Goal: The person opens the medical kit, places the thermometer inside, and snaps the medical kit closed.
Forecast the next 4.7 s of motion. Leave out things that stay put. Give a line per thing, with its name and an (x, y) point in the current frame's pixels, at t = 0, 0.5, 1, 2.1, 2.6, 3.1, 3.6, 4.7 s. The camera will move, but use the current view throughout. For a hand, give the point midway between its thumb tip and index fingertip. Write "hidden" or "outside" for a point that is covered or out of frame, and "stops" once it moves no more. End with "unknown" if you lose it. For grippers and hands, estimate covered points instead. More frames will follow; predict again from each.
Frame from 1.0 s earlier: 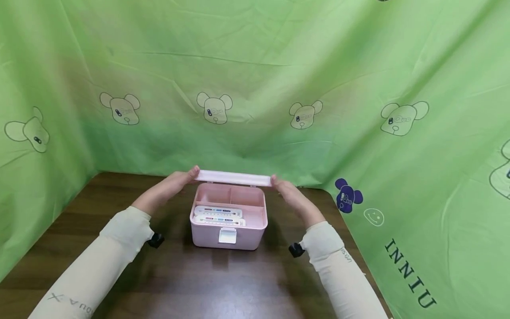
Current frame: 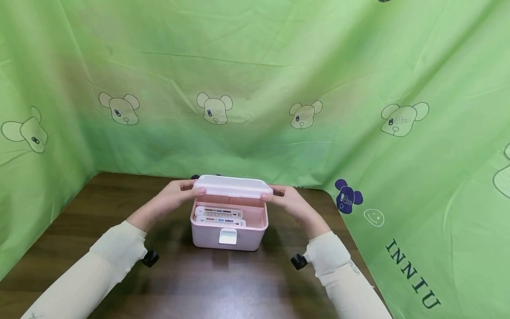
pink plastic medical kit box: (229, 212) (230, 211) (229, 213) (228, 204) (227, 202) stops
left hand: (217, 185) (214, 194) (213, 206) (213, 203) (213, 200) (214, 199) (214, 198) (212, 201)
right hand: (276, 191) (277, 201) (275, 212) (271, 207) (272, 205) (272, 202) (250, 212) (236, 221)

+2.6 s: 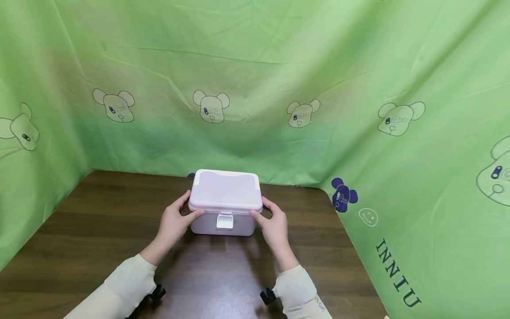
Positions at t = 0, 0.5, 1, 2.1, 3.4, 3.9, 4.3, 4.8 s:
right hand: (269, 204) (270, 202) (248, 212) (233, 221) (234, 210) (234, 213) stops

